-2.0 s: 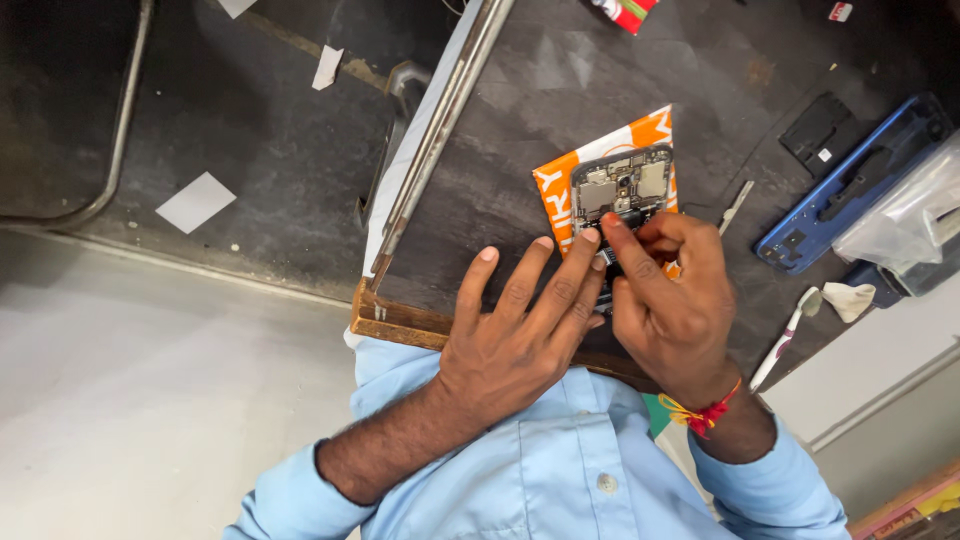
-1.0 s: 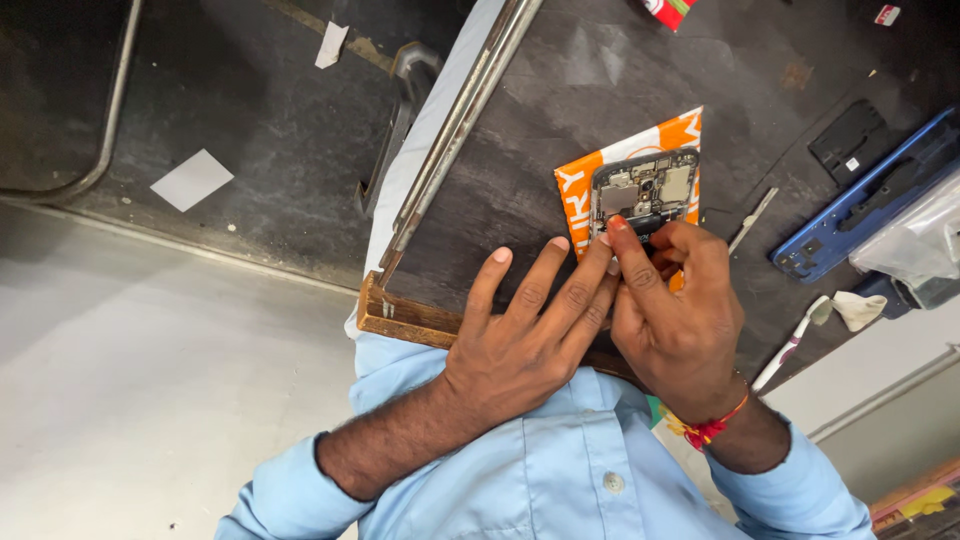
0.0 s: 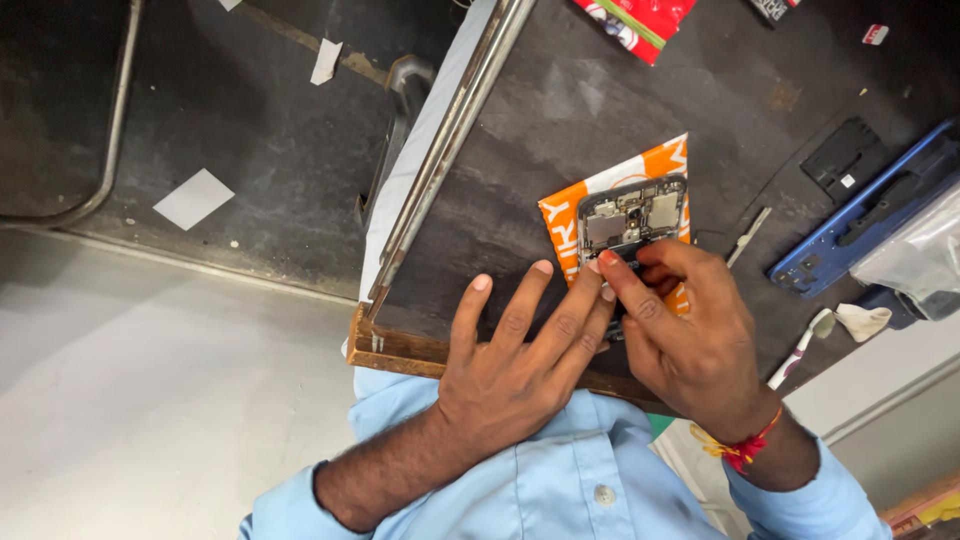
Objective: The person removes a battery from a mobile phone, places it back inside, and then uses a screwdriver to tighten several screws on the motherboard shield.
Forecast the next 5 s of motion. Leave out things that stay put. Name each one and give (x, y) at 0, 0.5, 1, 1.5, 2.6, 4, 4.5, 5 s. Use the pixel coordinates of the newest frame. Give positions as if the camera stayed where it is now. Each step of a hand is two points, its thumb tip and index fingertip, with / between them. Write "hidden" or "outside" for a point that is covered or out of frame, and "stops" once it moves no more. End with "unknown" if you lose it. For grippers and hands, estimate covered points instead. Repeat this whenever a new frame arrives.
left hand: (589, 333)/(600, 286) (596, 337)/(604, 296) (597, 335)/(598, 298) (601, 333)/(603, 285) (601, 334)/(600, 283) (600, 344)/(588, 314) stops
right hand: (636, 299)/(609, 259) (634, 297)/(605, 258) (641, 302)/(609, 259) (648, 295)/(623, 264) (645, 296)/(614, 268) (634, 283)/(631, 267) (636, 284)/(649, 274) (631, 274)/(638, 257)

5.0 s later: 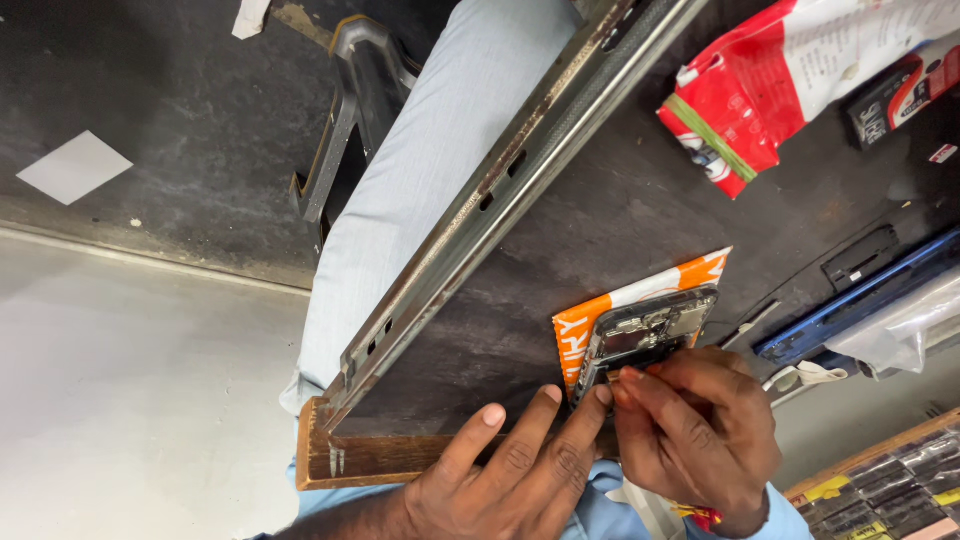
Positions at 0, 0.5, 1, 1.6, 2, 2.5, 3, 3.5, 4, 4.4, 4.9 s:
right hand: (620, 371)/(637, 371) (617, 357)/(636, 353) (622, 373)/(616, 360) (617, 383)/(607, 361) (615, 392)/(603, 355) (633, 412)/(617, 374) (636, 397)/(612, 365) (632, 386)/(610, 362) stops

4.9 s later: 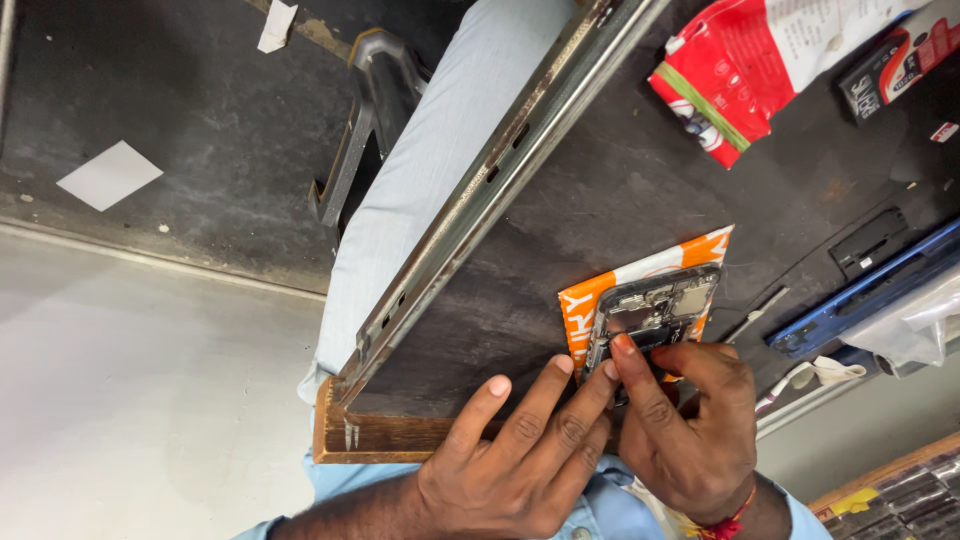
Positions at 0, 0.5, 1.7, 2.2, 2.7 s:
opened mobile phone with battery: (648, 327) (643, 325) (640, 397) (706, 450) (705, 427)
orange and white packet: (641, 312) (641, 312) (641, 312) (641, 312) (660, 297)
left hand: (596, 440)/(588, 399) (595, 437)/(589, 398) (606, 478)/(618, 447) (635, 471)/(676, 434) (648, 469)/(659, 392)
right hand: (646, 372)/(623, 344) (639, 373)/(618, 343) (637, 396)/(624, 366) (612, 445)/(804, 457) (625, 417)/(825, 414)

